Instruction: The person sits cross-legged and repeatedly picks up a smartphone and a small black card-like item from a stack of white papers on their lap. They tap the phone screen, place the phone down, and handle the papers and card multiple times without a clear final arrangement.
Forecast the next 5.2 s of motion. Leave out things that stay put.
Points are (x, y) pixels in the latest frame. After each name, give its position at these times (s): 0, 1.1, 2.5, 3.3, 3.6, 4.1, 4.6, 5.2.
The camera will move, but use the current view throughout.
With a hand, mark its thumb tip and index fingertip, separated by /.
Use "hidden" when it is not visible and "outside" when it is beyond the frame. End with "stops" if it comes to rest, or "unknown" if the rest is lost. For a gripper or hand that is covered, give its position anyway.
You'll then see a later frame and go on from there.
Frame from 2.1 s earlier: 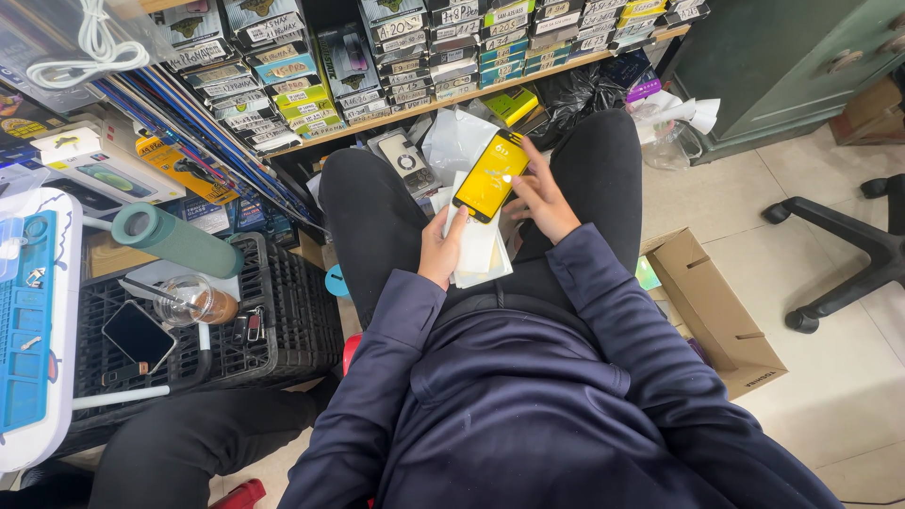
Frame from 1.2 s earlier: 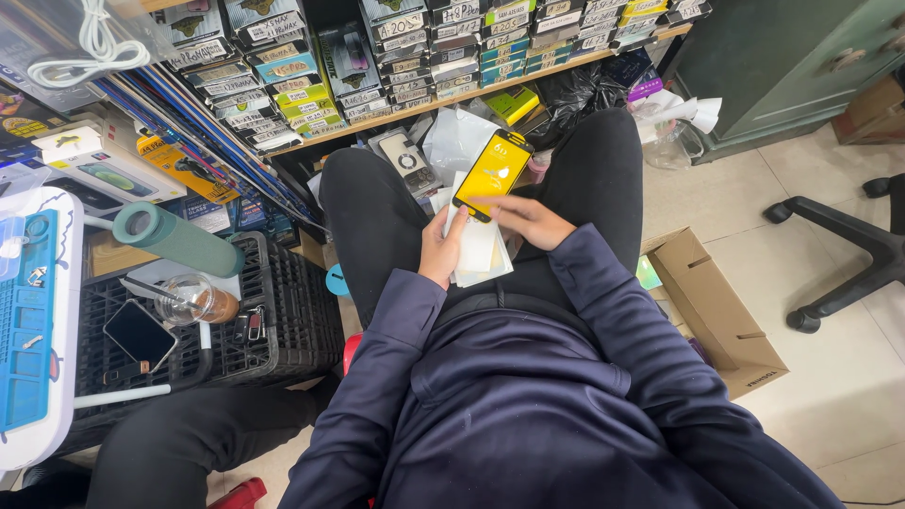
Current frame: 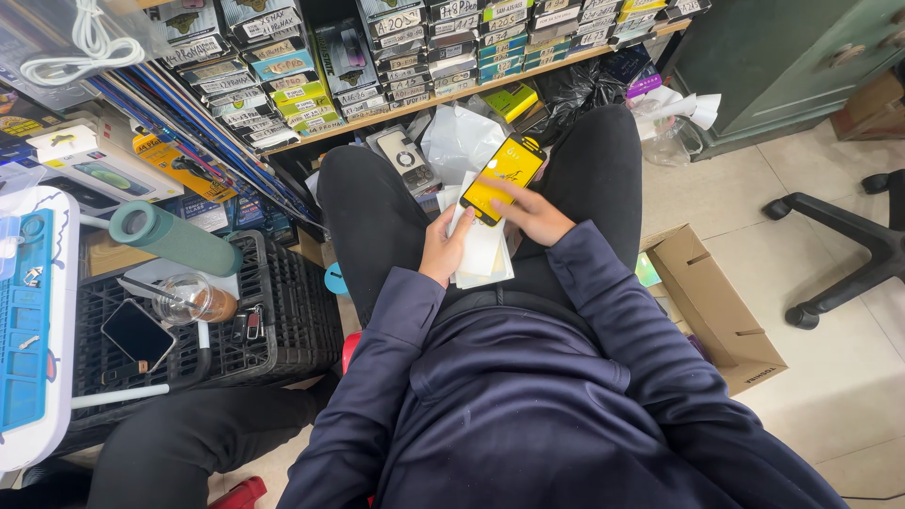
left hand: (480, 210)/(484, 209) (476, 209)/(480, 208) (467, 202)/(469, 198) (467, 204)/(468, 200) (478, 208)/(479, 204) stops
right hand: (487, 201)/(478, 180) (490, 203)/(481, 181) (493, 194)/(483, 172) (476, 221)/(460, 201) (516, 172)/(525, 137) (499, 186)/(495, 158) (484, 210)/(470, 195) (490, 200)/(479, 178)

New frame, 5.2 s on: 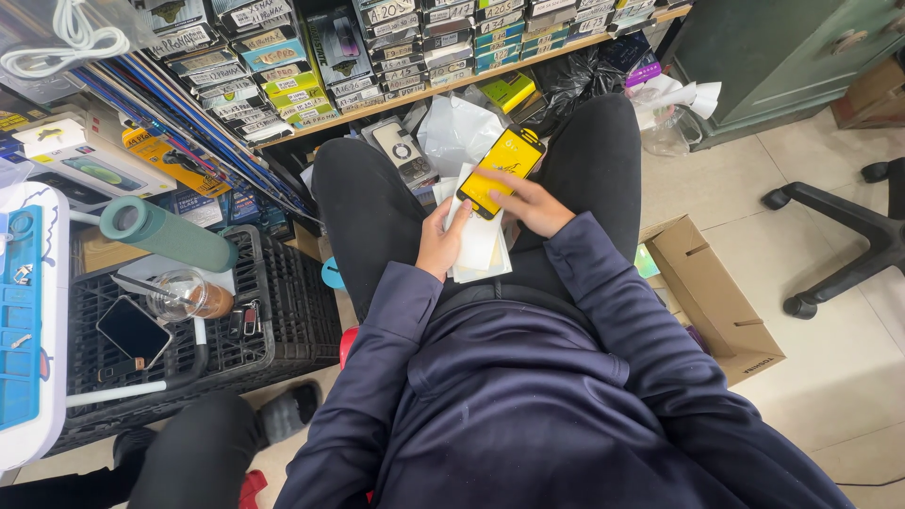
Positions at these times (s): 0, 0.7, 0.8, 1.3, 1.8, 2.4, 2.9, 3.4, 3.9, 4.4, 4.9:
yellow screen protector with black border: (501, 173) (501, 173) (499, 172) (500, 171) (492, 169) (484, 163) (488, 167) (492, 168) (482, 159) (496, 169) (501, 174)
left hand: (477, 200)/(481, 201) (480, 202)/(484, 203) (478, 200)/(481, 201) (478, 202)/(482, 198) (473, 200)/(475, 194) (465, 195)/(467, 191) (471, 196)/(475, 193) (474, 198)/(475, 193) (461, 194)/(463, 188) (474, 201)/(476, 195) (479, 204)/(483, 203)
right hand: (488, 192)/(478, 169) (511, 169)/(519, 131) (491, 184)/(490, 156) (501, 176)/(502, 144) (505, 174)/(506, 142) (487, 188)/(480, 159) (507, 171)/(514, 132) (519, 163)/(526, 127) (489, 201)/(476, 202) (479, 207)/(465, 185) (492, 186)/(489, 161)

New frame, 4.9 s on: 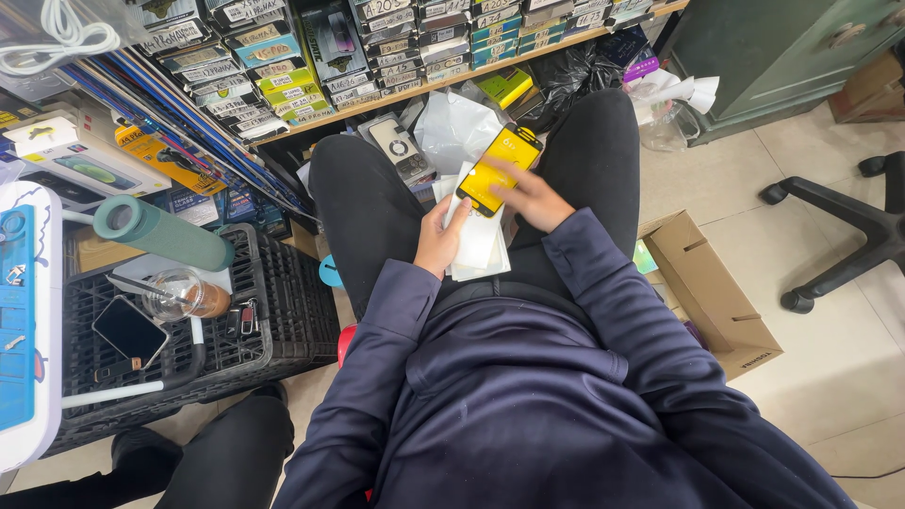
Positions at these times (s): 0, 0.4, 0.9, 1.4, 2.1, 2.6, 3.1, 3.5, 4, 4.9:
yellow screen protector with black border: (498, 170) (497, 172) (493, 168) (486, 162) (476, 157) (490, 164) (493, 168) (495, 167) (499, 169) (491, 181)
left hand: (476, 200)/(480, 199) (476, 201)/(480, 197) (474, 197)/(476, 193) (467, 193)/(468, 188) (459, 191)/(462, 188) (473, 195)/(475, 192) (474, 197)/(477, 194) (471, 197)/(472, 192) (471, 199)/(474, 196) (472, 198)/(480, 197)
right hand: (489, 182)/(486, 156) (513, 161)/(517, 126) (506, 165)/(508, 129) (498, 172)/(491, 144) (491, 179)/(481, 159) (513, 160)/(522, 123) (511, 161)/(515, 127) (476, 202)/(463, 181) (477, 205)/(461, 189) (500, 170)/(494, 168)

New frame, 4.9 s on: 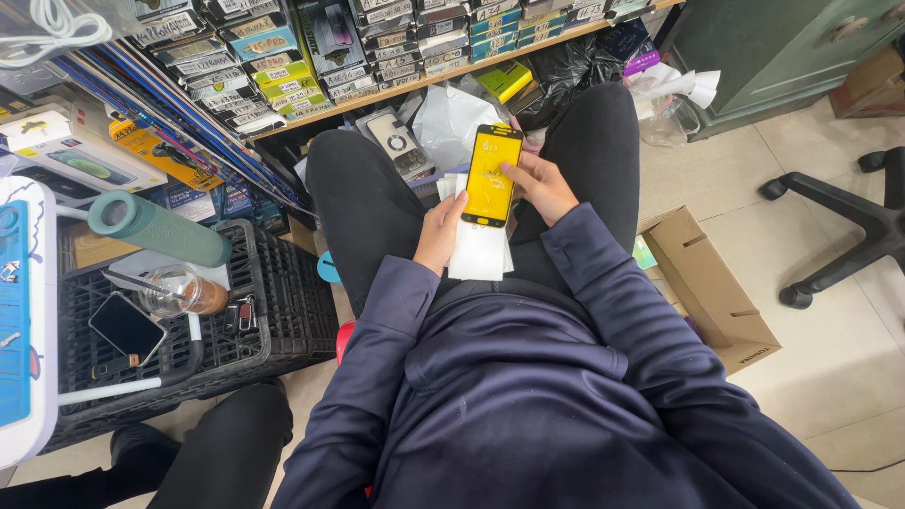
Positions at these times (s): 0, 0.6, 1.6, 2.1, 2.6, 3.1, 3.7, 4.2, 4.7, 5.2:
yellow screen protector with black border: (491, 175) (516, 135) (506, 149) (494, 165) (478, 200) (520, 166) (692, 301) hidden hidden hidden
white paper sleeve with handwriting: (478, 240) (478, 232) (476, 232) (477, 234) (472, 231) (520, 166) (692, 301) (648, 353) hidden hidden
left hand: (471, 193)/(480, 192) (480, 199)/(483, 209) (476, 196)/(484, 210) (480, 198)/(487, 211) (467, 192)/(476, 205) (455, 202)/(467, 203) (468, 214)/(473, 207) (468, 214)/(474, 209) (464, 218)/(475, 206) (470, 202)/(474, 190)
right hand: (499, 165)/(493, 162) (531, 137)/(532, 124) (519, 145)/(515, 135) (505, 159)/(509, 129) (488, 185)/(481, 175) (555, 141)/(560, 126) (734, 292)/(745, 293) (668, 355)/(668, 348) (696, 251)/(706, 251) (494, 160)/(489, 152)

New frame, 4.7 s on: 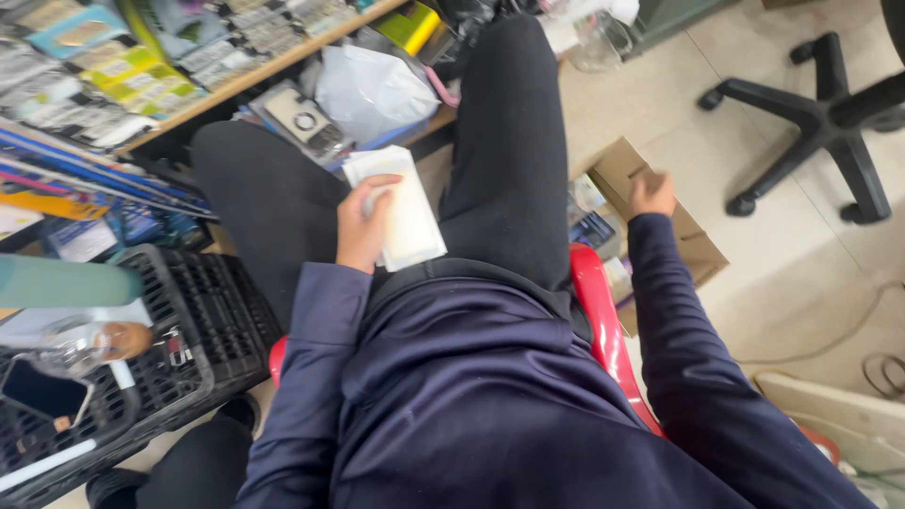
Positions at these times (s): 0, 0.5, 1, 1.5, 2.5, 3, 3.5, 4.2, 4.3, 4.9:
stack of white paper sleeves: (397, 208) (393, 201) (395, 197) (395, 204) (396, 205) (398, 209) (399, 204) (395, 207) (397, 205) (380, 195)
yellow screen protector with black border: hidden hidden hidden hidden hidden (405, 197) (407, 187) (413, 132) (423, 114) (446, 83)
left hand: (390, 194)/(398, 179) (390, 177)/(392, 162) (366, 169)/(366, 148) (380, 177)/(387, 168) (385, 177)/(395, 175) (401, 182)/(402, 181) (396, 182)/(401, 185) (388, 177)/(397, 181) (389, 178)/(398, 184) (374, 172)/(379, 169)
right hand: (642, 179)/(651, 177) (410, 123)/(404, 115) (418, 127)/(412, 109) (401, 128)/(390, 130) (402, 122)/(393, 141) (393, 152)/(394, 157) (400, 135)/(401, 146) (403, 110)/(407, 117) (415, 94)/(418, 107) (460, 66)/(445, 72)

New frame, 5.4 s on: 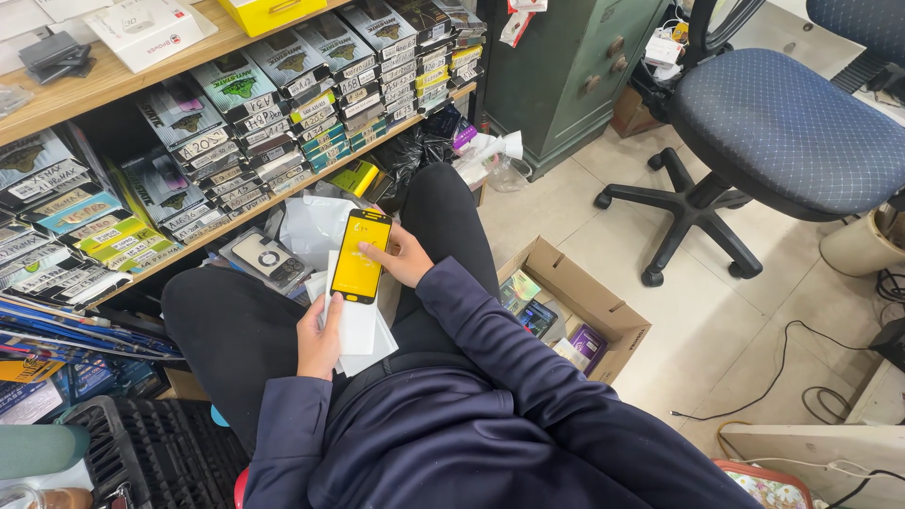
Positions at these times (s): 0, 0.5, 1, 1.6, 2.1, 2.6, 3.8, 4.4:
yellow screen protector with black border: (361, 256) (349, 254) (347, 253) (349, 254) (341, 246) (347, 250) (342, 248) (331, 246)
left hand: (345, 294)/(347, 289) (332, 295)/(334, 284) (328, 296)/(331, 285) (330, 292)/(329, 283) (330, 287)/(329, 278) stops
right hand: (357, 246)/(370, 226) (339, 296)/(321, 286) (335, 295)/(321, 287) (335, 287)/(322, 282) (344, 288)/(331, 285) (350, 274)/(337, 253) (363, 250)/(352, 232) (354, 287)/(343, 294)

